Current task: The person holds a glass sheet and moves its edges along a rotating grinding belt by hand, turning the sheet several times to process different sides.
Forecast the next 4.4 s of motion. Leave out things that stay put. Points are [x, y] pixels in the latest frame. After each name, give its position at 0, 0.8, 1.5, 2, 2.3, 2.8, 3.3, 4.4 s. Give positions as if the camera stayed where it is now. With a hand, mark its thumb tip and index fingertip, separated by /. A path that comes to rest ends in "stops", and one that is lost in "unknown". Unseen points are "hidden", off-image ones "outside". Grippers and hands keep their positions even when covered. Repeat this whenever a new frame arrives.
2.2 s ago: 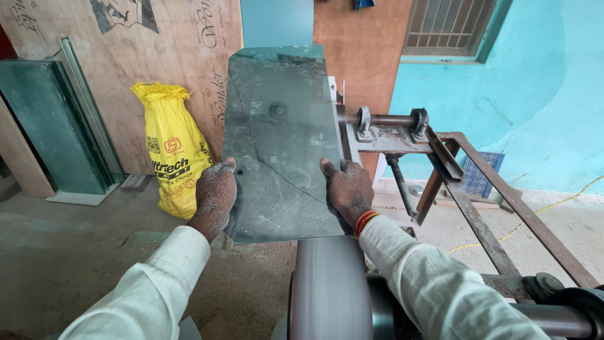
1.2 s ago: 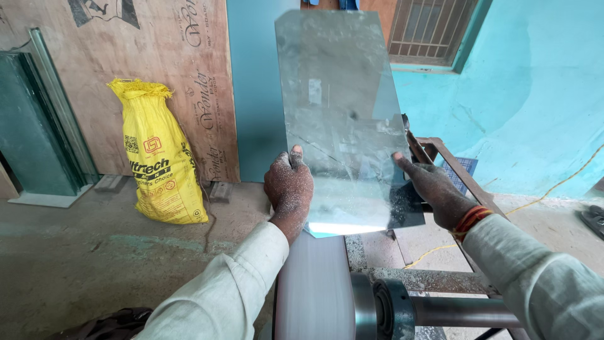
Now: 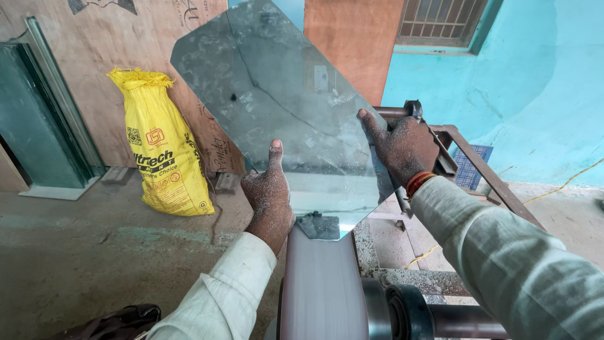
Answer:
reflective glass sheet with clipped corners: [285, 121] [280, 100] [274, 85] [262, 77] [254, 78] [273, 125] [285, 152] [298, 82]
left hand: [278, 142]/[260, 161] [272, 136]/[269, 157] [274, 128]/[270, 134] [267, 126]/[260, 153] [261, 129]/[256, 159] [264, 151]/[255, 183] [265, 164]/[264, 199] [48, 35]/[157, 67]
right hand: [361, 116]/[388, 154] [362, 105]/[386, 133] [365, 97]/[393, 132] [362, 94]/[393, 125] [358, 93]/[389, 121] [348, 120]/[379, 155] [348, 138]/[373, 168] [442, 139]/[407, 159]

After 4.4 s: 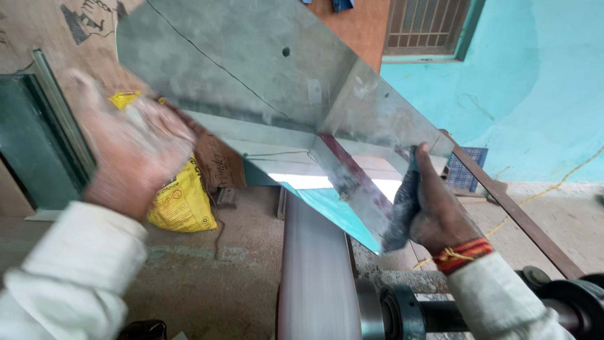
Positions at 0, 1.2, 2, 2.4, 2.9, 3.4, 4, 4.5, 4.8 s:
reflective glass sheet with clipped corners: [288, 99] [224, 181] [225, 187] [227, 181] [256, 178] [298, 175] [350, 181] [382, 178] [398, 182]
left hand: [58, 72]/[156, 92] [114, 153]/[106, 181] [121, 160]/[105, 191] [122, 154]/[111, 186] [153, 143]/[135, 166] [197, 142]/[178, 167] [249, 147]/[226, 152] [275, 151]/[252, 169] [290, 158]/[262, 173]
right hand: [425, 146]/[395, 167] [334, 148]/[354, 172] [332, 152]/[350, 176] [337, 151]/[356, 178] [365, 151]/[380, 177] [406, 155]/[418, 179] [447, 149]/[464, 175] [481, 145]/[495, 173] [501, 147]/[516, 174]

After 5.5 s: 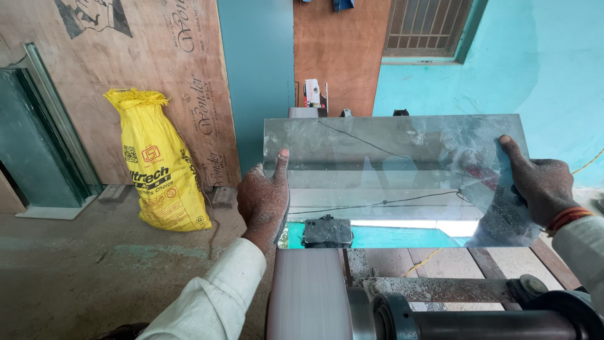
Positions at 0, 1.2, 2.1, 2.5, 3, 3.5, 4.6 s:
reflective glass sheet with clipped corners: [398, 178] [404, 174] [351, 161] [282, 162] [219, 172] [201, 183] [294, 190]
left hand: [288, 152]/[258, 167] [286, 147]/[263, 162] [226, 139]/[225, 170] [154, 141]/[153, 163] [83, 151]/[93, 173] [79, 164]/[73, 198] [193, 169]/[176, 194]
right hand: [502, 144]/[515, 180] [513, 137]/[520, 177] [471, 128]/[459, 153] [407, 131]/[400, 147] [342, 134]/[345, 172] [315, 139]/[333, 156] [390, 162]/[408, 197]

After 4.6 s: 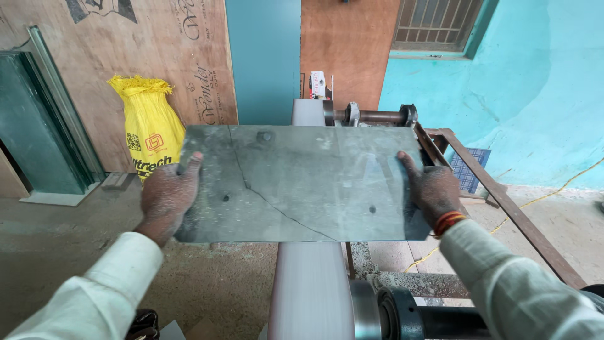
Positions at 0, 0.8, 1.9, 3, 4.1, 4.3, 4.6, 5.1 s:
reflective glass sheet with clipped corners: [302, 180] [406, 177] [337, 155] [214, 179] [401, 176] [414, 174] [411, 170] [306, 163]
left hand: [200, 157]/[182, 181] [295, 145]/[270, 158] [208, 126]/[199, 162] [90, 159]/[82, 190] [287, 151]/[265, 166] [295, 145]/[271, 160] [284, 141]/[277, 158] [166, 149]/[169, 176]
right hand: [401, 155]/[417, 191] [518, 157]/[529, 195] [473, 131]/[460, 171] [336, 138]/[344, 170] [517, 154]/[524, 193] [532, 154]/[534, 196] [544, 150]/[533, 192] [437, 132]/[426, 156]

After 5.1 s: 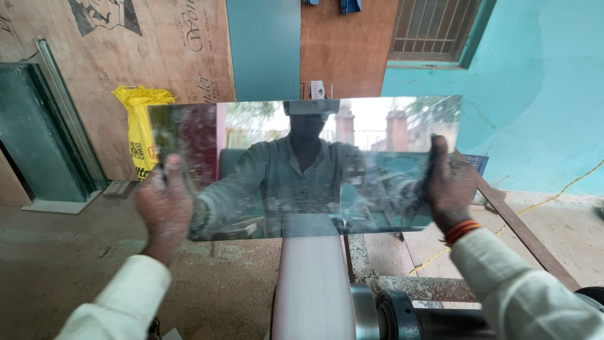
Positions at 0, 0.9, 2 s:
reflective glass sheet with clipped corners: [310, 170] [248, 175] [357, 121]
left hand: [175, 157]/[178, 182] [96, 221]/[114, 241] [260, 164]/[264, 192]
right hand: [437, 139]/[428, 163] [410, 100]/[354, 112] [368, 138]/[384, 161]

